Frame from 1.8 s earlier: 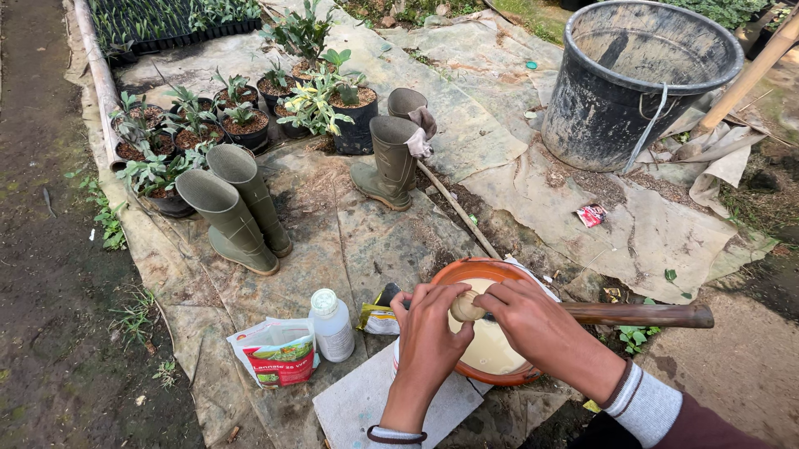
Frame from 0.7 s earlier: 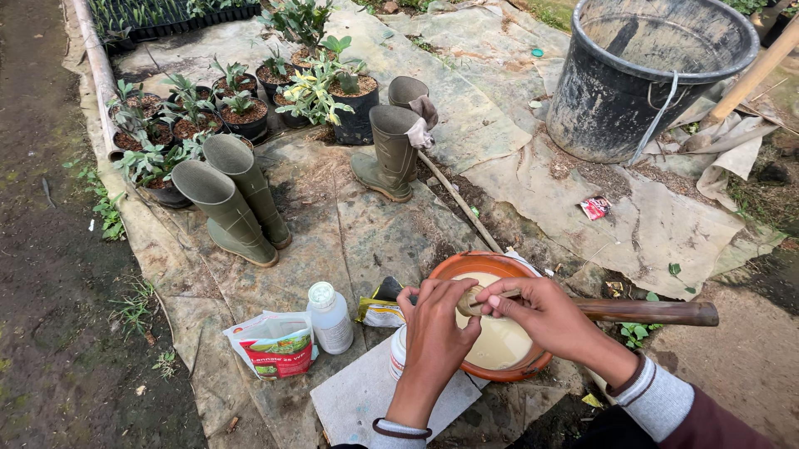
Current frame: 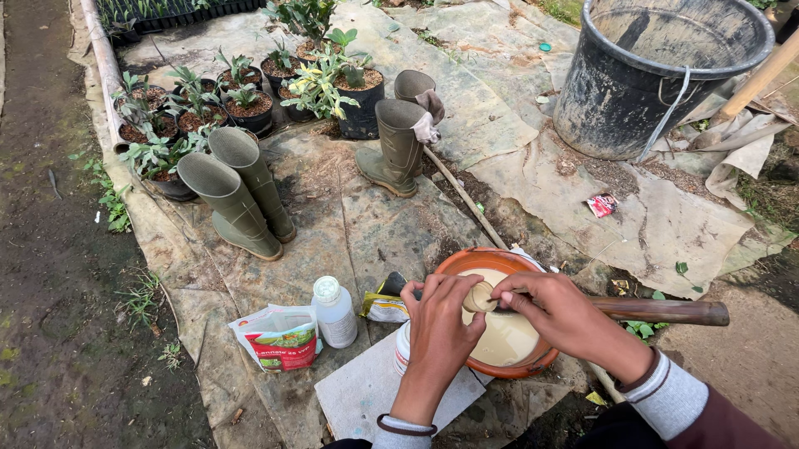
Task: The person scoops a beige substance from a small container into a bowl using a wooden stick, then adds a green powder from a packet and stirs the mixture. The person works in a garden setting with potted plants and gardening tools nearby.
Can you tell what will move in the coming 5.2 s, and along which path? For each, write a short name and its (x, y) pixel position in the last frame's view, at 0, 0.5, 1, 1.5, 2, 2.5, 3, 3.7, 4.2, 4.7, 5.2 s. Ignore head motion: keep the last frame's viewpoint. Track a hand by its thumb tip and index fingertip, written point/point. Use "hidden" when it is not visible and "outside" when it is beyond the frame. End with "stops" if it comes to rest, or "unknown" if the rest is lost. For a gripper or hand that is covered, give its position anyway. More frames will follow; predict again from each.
small clear measuring cup: (479, 297) (477, 301) (479, 300) (483, 307) (485, 328) hidden hidden (488, 311) (489, 298) stops
small thin wooden stick: (494, 299) (493, 302) (492, 306) (490, 309) hidden hidden hidden (521, 305) (492, 302) hidden hidden
left hand: (481, 315)/(478, 279) (481, 316)/(480, 280) (480, 317)/(479, 281) (485, 324)/(489, 288) (476, 341)/(493, 305) (468, 320)/(483, 302) (462, 312)/(473, 304) (482, 323)/(492, 298) (484, 316)/(494, 284) stops
right hand: (503, 299)/(496, 293) (492, 303)/(481, 293) (504, 301)/(491, 290) (507, 315)/(498, 309) (520, 318)/(515, 313) (524, 310)/(517, 306) (531, 308)/(523, 304) (526, 311)/(516, 305) (510, 309)/(500, 303) stops

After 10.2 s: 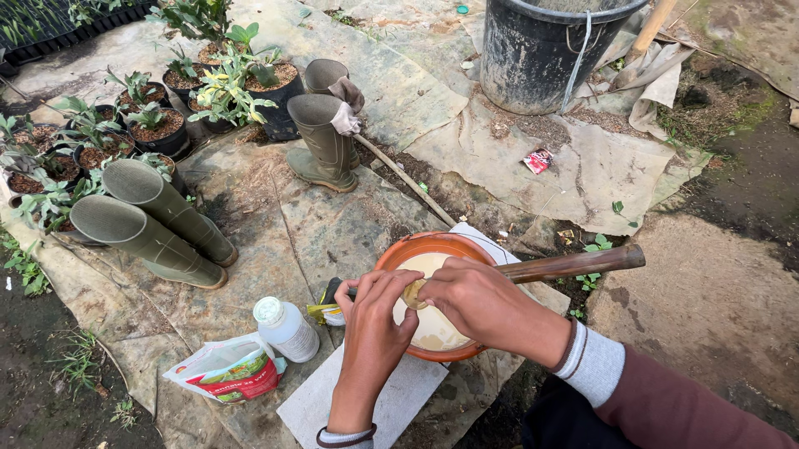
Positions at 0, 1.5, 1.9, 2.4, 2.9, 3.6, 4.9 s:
left hand: (411, 310)/(420, 276) (415, 309)/(419, 274) (415, 310)/(418, 275) (414, 308)/(418, 273) (415, 309)/(417, 272) (412, 308)/(410, 263) (418, 310)/(429, 283)
right hand: (433, 305)/(425, 300) (429, 297)/(421, 289) (430, 298)/(422, 292) (433, 299)/(426, 295) (435, 291)/(422, 284) (435, 294)/(428, 287) (464, 267)/(458, 258)

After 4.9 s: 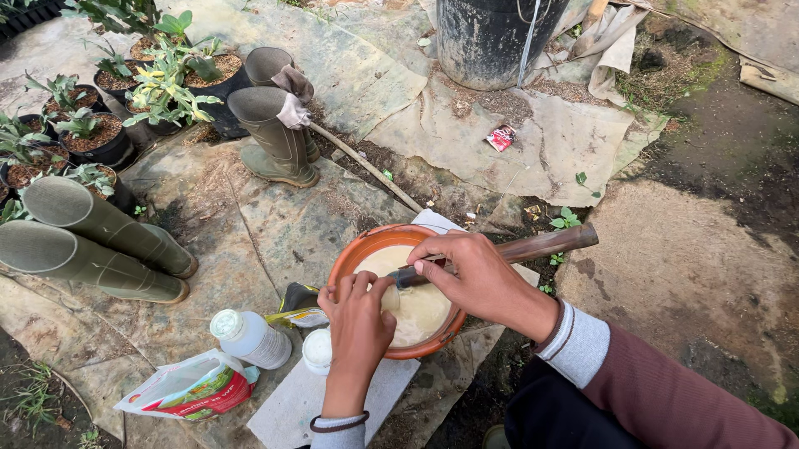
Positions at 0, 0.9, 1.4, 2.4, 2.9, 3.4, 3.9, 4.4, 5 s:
small clear measuring cup: (388, 301) (385, 284) (388, 284) (390, 329) (278, 337) (289, 401) (299, 404) stops
left hand: (383, 312)/(392, 284) (387, 303)/(379, 271) (393, 307)/(385, 272) (388, 343)/(380, 323) (282, 367)/(266, 322) (294, 421)/(271, 402) outside/(246, 427) outside/(94, 444) (94, 418)/(93, 403)
right hand: (420, 267)/(414, 258) (399, 302)/(389, 297) (410, 293)/(400, 283) (412, 289)/(406, 280) (405, 278)/(398, 280) (407, 437)/(403, 419) outside/(396, 426) outside outside

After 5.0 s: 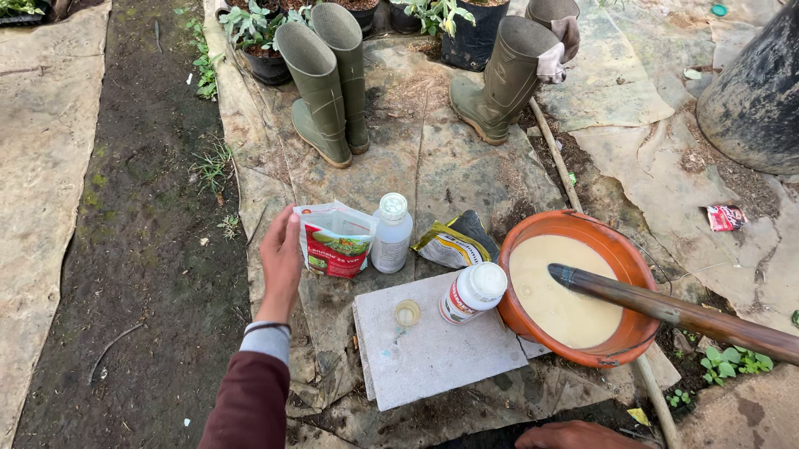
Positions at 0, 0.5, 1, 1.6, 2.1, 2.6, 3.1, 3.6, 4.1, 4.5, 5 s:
red and white Lannate powder packet: (335, 241) (327, 294) (309, 349) (265, 343) (282, 342) (309, 266) (323, 247) (325, 247) (318, 250) (308, 255) (305, 254)
left hand: (296, 220)/(296, 210) (284, 303)/(290, 298) (282, 387)/(286, 375) (271, 409)/(312, 394) (190, 346)/(244, 299) (182, 273)/(261, 201) (210, 240)/(268, 192) (198, 251)/(262, 199) (195, 275)/(252, 210) (189, 276)/(245, 210) (181, 289)/(224, 216)
right hand: outside outside (399, 407)/(388, 392) (276, 366)/(276, 362) (334, 397)/(327, 380) (441, 269)/(441, 248) (445, 279)/(415, 254) (370, 265)/(341, 229) (387, 275)/(361, 243) (359, 292)/(318, 248) (354, 274)/(324, 236)

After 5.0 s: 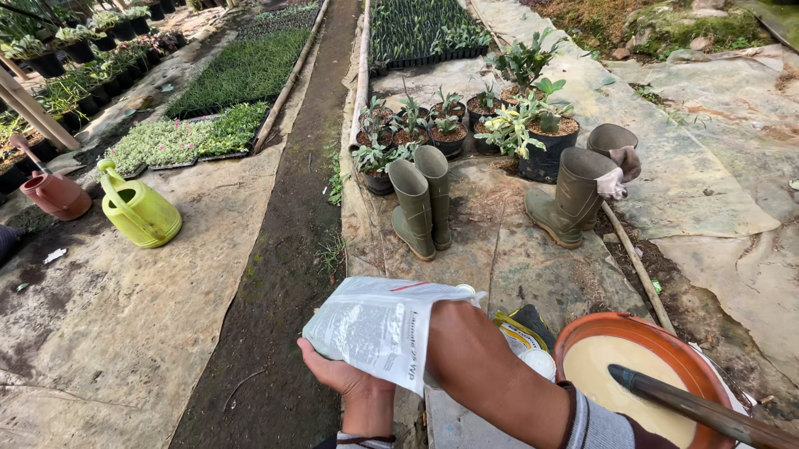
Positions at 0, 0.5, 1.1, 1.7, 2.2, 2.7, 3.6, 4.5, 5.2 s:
red and white Lannate powder packet: (385, 329) (410, 325) (374, 328) (367, 321) (367, 318) (366, 320) (368, 319) (437, 316) (453, 319)
white plastic spoon: hidden hidden (437, 307) (425, 298) (431, 290) (429, 291) (431, 292) (542, 303) (646, 384)
left hand: (302, 344)/(335, 295) (309, 337)/(341, 300) (293, 346)/(325, 296) (289, 348)/(319, 297) (286, 350)/(315, 300) (287, 350)/(317, 299) (289, 348)/(318, 300) (355, 337)/(382, 298) (368, 335)/(402, 294)
right hand: (416, 348)/(398, 318) (417, 329)/(405, 303) (455, 308)/(441, 301) (454, 304)/(439, 293) (460, 293)/(450, 284) (460, 291)/(452, 290) (463, 290)/(455, 292) (596, 308)/(579, 303) (689, 415)/(681, 393)

